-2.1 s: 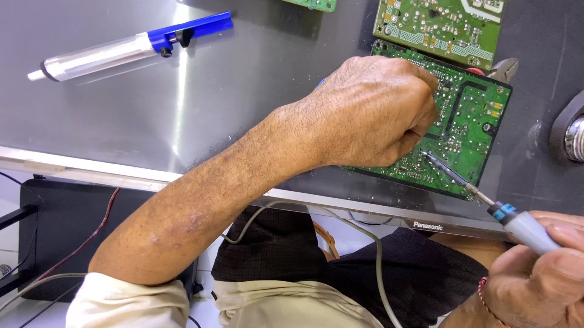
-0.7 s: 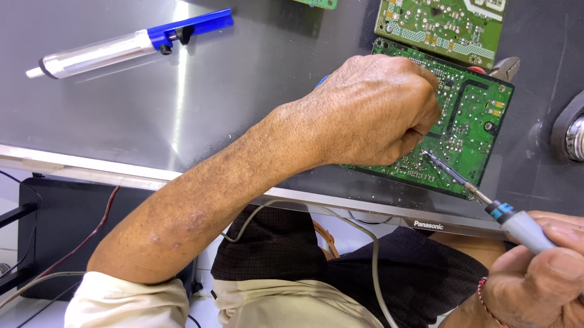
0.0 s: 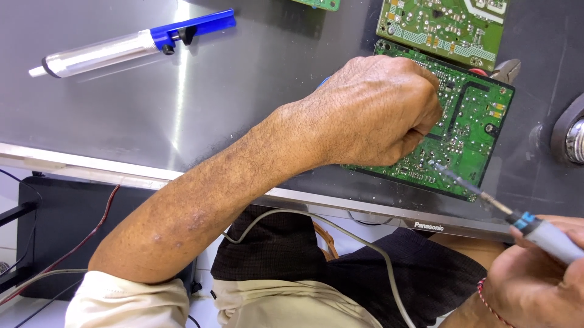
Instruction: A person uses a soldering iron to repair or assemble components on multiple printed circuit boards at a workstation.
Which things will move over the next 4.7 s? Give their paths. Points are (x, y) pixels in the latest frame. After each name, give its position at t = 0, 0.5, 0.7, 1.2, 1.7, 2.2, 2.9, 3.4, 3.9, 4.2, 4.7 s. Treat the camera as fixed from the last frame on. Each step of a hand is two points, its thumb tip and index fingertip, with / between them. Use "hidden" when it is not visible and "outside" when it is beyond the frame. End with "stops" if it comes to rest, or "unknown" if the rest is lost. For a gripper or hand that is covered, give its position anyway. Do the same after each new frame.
grey soldering iron with blue collar: (524, 221) (511, 207) (510, 204) (527, 220) (520, 213) (530, 221) (505, 217) (502, 214) stops
right hand: outside/(560, 236) (581, 236)/(552, 220) (577, 231)/(547, 218) outside/(565, 227) outside/(559, 224) outside/(566, 231) (576, 259)/(546, 242) (573, 257)/(544, 240) (575, 256)/(545, 237) (570, 254)/(545, 239) (564, 257)/(548, 237)

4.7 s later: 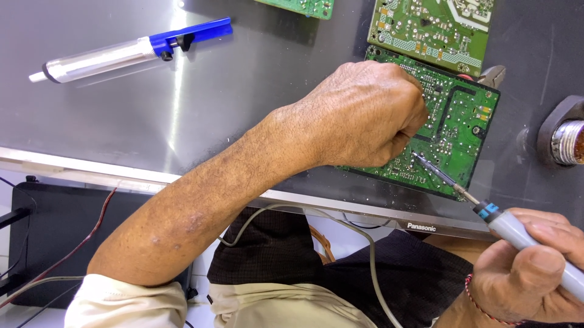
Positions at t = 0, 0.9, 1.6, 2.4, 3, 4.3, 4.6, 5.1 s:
right hand: (547, 253)/(533, 235) (557, 254)/(533, 236) (548, 254)/(535, 236) (550, 254)/(534, 235) (552, 261)/(536, 235) (541, 258)/(534, 238) (543, 251)/(537, 236) (530, 254)/(530, 238)

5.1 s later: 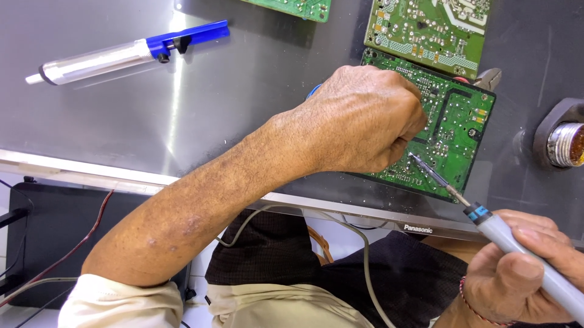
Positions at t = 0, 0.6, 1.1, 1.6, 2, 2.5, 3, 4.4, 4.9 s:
grey soldering iron with blue collar: (478, 214) (479, 216) (489, 203) (491, 204) (493, 202) (476, 216) (481, 222) (443, 229) (490, 221)
left hand: (384, 134)/(378, 135) (385, 134)/(379, 134) (383, 134)/(383, 139) (381, 132)/(381, 139) (383, 133)/(379, 136) (384, 132)/(381, 137) (385, 132)/(381, 137) (401, 86)/(404, 94) (399, 93)/(394, 101)
right hand: (525, 256)/(525, 240) (531, 262)/(528, 241) (554, 227)/(529, 214) (557, 231)/(537, 221) (560, 229)/(533, 220) (520, 261)/(527, 240) (529, 271)/(527, 250) (445, 268)/(466, 259) (548, 266)/(541, 245)

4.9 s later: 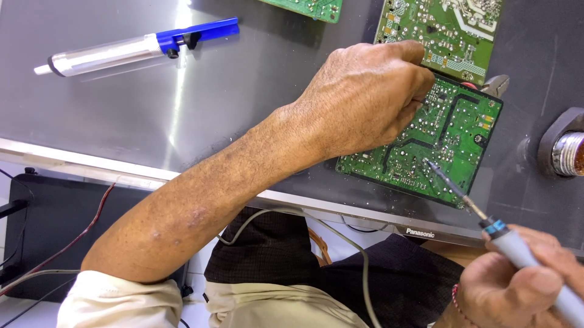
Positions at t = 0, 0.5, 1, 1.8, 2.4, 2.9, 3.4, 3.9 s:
grey soldering iron with blue collar: (495, 228) (506, 183) (499, 184) stops
thin solder wire: hidden (418, 111) (418, 110) (420, 112) (421, 112) (422, 145) stops
left hand: (408, 96)/(403, 105) (413, 96)/(404, 104) (412, 97)/(400, 106) (414, 98)/(401, 105) (416, 100)/(399, 106) (392, 136)/(392, 142) (389, 132)/(387, 138) (392, 132)/(391, 135)
right hand: (553, 275)/(546, 253) (569, 182)/(539, 188) (561, 184)/(533, 188) (565, 181)/(533, 185) (563, 182)/(533, 184) (560, 189)/(533, 186) (557, 188)/(533, 189) (555, 193)/(533, 190)

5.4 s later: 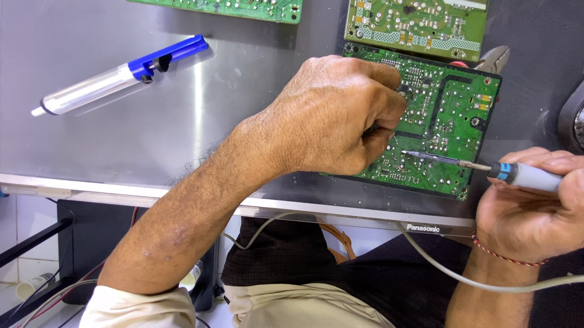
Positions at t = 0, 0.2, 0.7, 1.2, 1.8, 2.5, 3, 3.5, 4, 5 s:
grey soldering iron with blue collar: (504, 171) (504, 171) (504, 173) (502, 185) (506, 184) (532, 186) (519, 190) (509, 192) (502, 193) (501, 193)
thin solder wire: (396, 140) (396, 139) (395, 139) (395, 139) (395, 137) (405, 138) (416, 134) (422, 135) (424, 140) (426, 142)
left hand: (366, 130)/(362, 134) (365, 130)/(361, 134) (366, 129)/(361, 135) (364, 128)/(362, 136) (365, 129)/(361, 135) (375, 127)/(375, 141) (395, 124)/(400, 130) (406, 126)/(408, 129) (404, 127)/(405, 134) (402, 125)/(383, 143)
right hand: (577, 178)/(548, 175) (578, 177)/(549, 174) (577, 178)/(551, 175) (563, 212)/(550, 192) (566, 211)/(555, 194) outside/(568, 190) outside/(554, 201) (562, 207)/(554, 211) (552, 209)/(542, 213) (550, 208)/(539, 213)

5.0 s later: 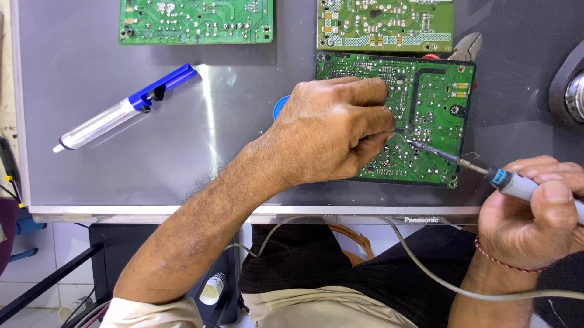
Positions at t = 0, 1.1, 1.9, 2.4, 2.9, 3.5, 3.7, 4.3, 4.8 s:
grey soldering iron with blue collar: (498, 178) (547, 188) (511, 158) (509, 159) (533, 179) (472, 198) (470, 194) (482, 191) (475, 191)
thin solder wire: (401, 136) (395, 136) (395, 130) (392, 127) stops
left hand: (378, 122)/(361, 142) (365, 128)/(361, 141) (369, 125)/(365, 133) (367, 121)/(365, 129) (372, 120)/(365, 129) (367, 119)/(365, 124) stops
right hand: (548, 187)/(540, 194) outside (570, 155)/(552, 173) (568, 157)/(550, 168) (583, 205)/(565, 182) (482, 224)/(499, 210) (479, 219)/(496, 206) (495, 222)/(512, 204) (489, 220)/(505, 203)

